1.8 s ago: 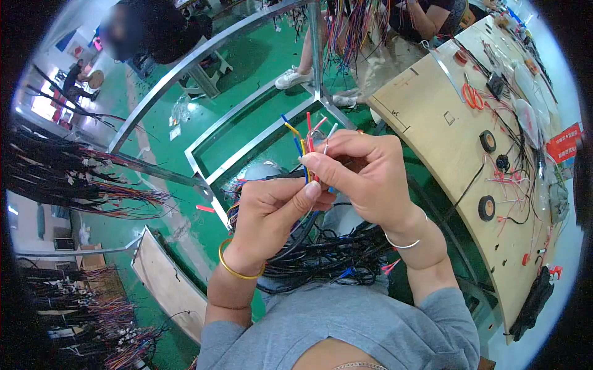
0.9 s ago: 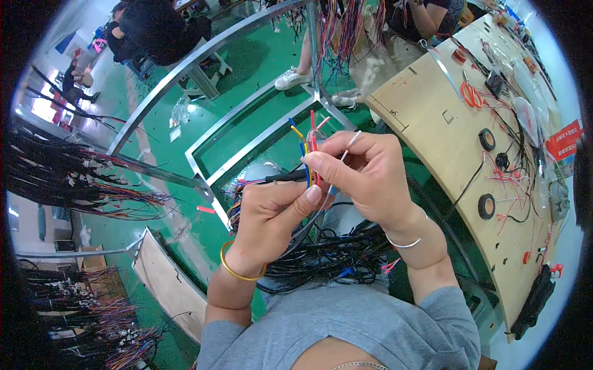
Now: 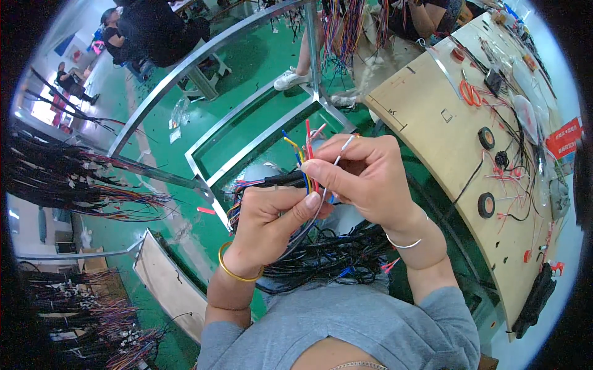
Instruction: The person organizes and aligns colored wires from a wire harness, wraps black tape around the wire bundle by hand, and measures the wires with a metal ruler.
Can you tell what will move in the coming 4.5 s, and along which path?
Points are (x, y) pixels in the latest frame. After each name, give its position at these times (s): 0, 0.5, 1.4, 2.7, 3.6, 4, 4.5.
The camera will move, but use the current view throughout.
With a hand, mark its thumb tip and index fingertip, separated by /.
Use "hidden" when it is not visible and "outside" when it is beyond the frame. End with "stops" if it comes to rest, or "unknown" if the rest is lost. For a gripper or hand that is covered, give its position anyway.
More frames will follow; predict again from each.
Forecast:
left hand: (317, 197)/(323, 203) (320, 207)/(318, 218) (310, 195)/(312, 193) (314, 194)/(312, 187) (316, 196)/(314, 193) (315, 200)/(318, 195) (307, 191)/(314, 189)
right hand: (311, 166)/(309, 166) (307, 177)/(307, 177) (312, 176)/(309, 172) (317, 177)/(314, 176) (315, 176)/(313, 179) (317, 177)/(315, 183) (312, 179)/(300, 169)

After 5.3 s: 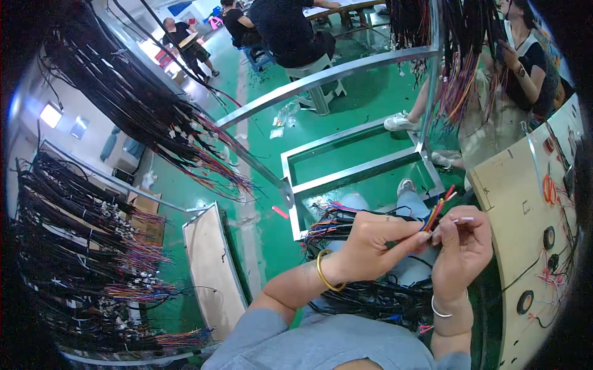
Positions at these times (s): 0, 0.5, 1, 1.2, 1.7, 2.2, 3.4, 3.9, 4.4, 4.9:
black wire harness with colored wires: (429, 224) (418, 205) (414, 213) (416, 214) (410, 202) (408, 212) (409, 233) stops
left hand: (423, 235)/(427, 232) (413, 218)/(417, 212) (411, 224)/(418, 215) (412, 225)/(419, 216) (406, 221)/(407, 225) (406, 221)/(406, 221) (406, 241)/(403, 244) (406, 241)/(402, 246) (410, 245)/(412, 243) (409, 247)/(410, 242)
right hand: (447, 219)/(456, 216) (442, 225)/(446, 220) (427, 208)/(430, 203) (425, 210)/(426, 208) (416, 207)/(415, 204) (421, 204)/(417, 201) (421, 220)/(418, 211) (422, 222)/(418, 217) stops

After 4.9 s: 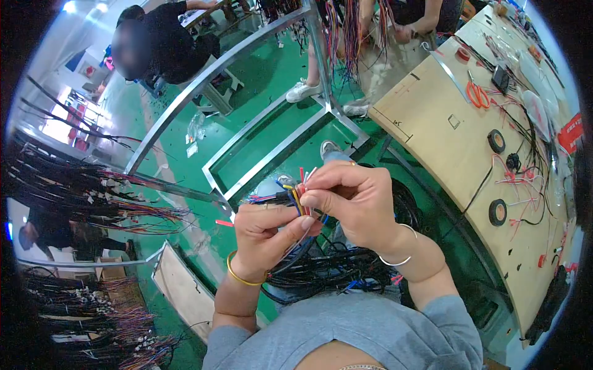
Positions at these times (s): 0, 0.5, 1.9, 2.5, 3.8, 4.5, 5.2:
black wire harness with colored wires: (305, 210) (302, 209) (306, 220) (308, 221) (305, 196) (303, 189) (294, 201)
left hand: (311, 221)/(312, 215) (308, 220)/(308, 221) (309, 229)/(310, 229) (313, 227)/(315, 228) (315, 222)/(317, 222) (303, 218)/(313, 205) (299, 212)/(311, 202)
right hand: (308, 195)/(304, 189) (309, 196)/(307, 188) (307, 208)/(303, 201) (311, 209)/(308, 203) (300, 211)/(304, 204) (296, 205)/(297, 198) (301, 204)/(298, 193)

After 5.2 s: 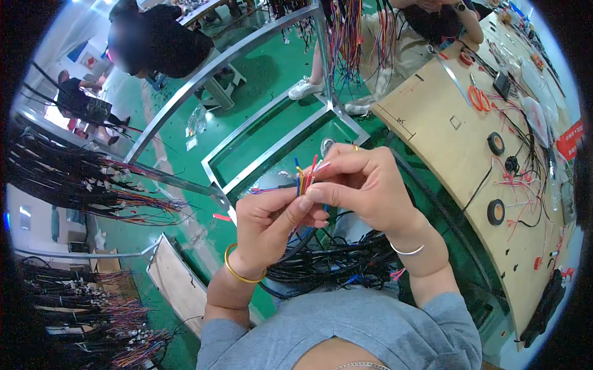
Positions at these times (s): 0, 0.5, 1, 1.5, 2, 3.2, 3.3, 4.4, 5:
black wire harness with colored wires: (304, 188) (309, 189) (314, 187) (318, 189) (318, 189) (312, 190) (312, 190) (313, 193) (312, 195)
left hand: (307, 199)/(319, 191) (312, 201)/(324, 192) (314, 202)/(324, 194) (319, 203)/(330, 196) (318, 202)/(329, 196) (317, 201)/(326, 196) (317, 201)/(325, 197) (319, 203)/(329, 200) (317, 208)/(329, 201)
right hand: (312, 190)/(308, 180) (316, 189)/(312, 178) (329, 173)/(323, 161) (330, 170)/(326, 168) (331, 171)/(325, 166) (322, 188)/(322, 181) (322, 189)/(322, 181) (324, 194)/(322, 189) (323, 195)/(321, 191)

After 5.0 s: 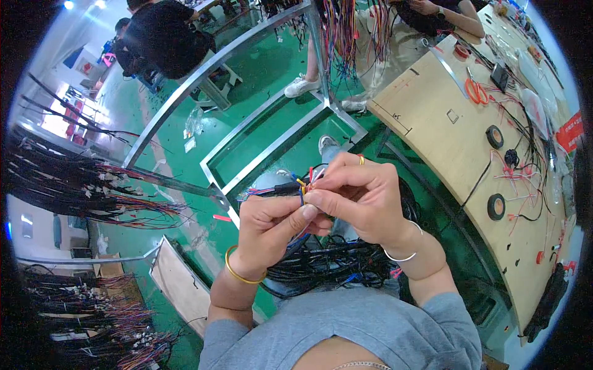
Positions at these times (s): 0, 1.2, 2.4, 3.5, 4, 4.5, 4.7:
black wire harness with colored wires: (304, 196) (303, 200) (303, 190) (247, 150) (253, 124) (280, 104) (287, 89)
left hand: (310, 209)/(322, 201) (312, 211)/(320, 214) (306, 205)/(318, 203) (261, 76)/(274, 96) (244, 57)/(285, 75) (286, 20)/(332, 44) outside/(320, 22)
right hand: (314, 196)/(312, 192) (313, 197)/(311, 192) (304, 201)/(302, 196) (279, 11)/(277, 17) outside outside outside

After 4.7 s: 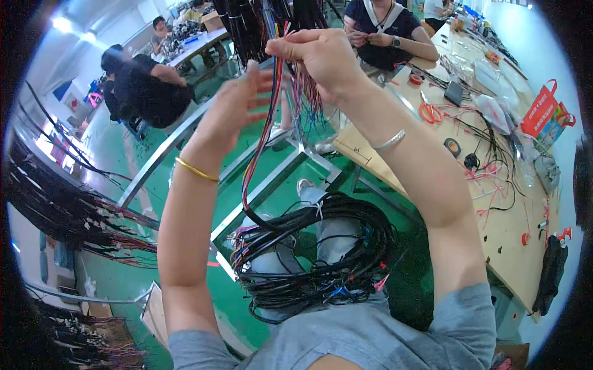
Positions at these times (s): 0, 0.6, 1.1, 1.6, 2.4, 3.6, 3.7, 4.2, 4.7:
black wire harness with colored wires: (264, 137) (269, 134) (270, 143) (268, 142) (257, 149) (269, 167) (274, 167) (270, 168) (234, 161)
left hand: (263, 68)/(285, 83) (283, 72)/(290, 72) (291, 85)/(297, 87) (282, 82)/(288, 84) (256, 79)/(262, 82) (292, 106)/(298, 110) (295, 107)/(300, 112) (291, 92)/(301, 96) (231, 65)/(241, 67)
right hand: (268, 45)/(271, 45) (270, 54)/(275, 58) (282, 70)/(282, 75) (272, 70)/(275, 74) (326, 171)/(320, 172) (350, 76)/(341, 74) (350, 69)/(343, 68) (318, 32)/(326, 35) (232, 85)/(220, 117)

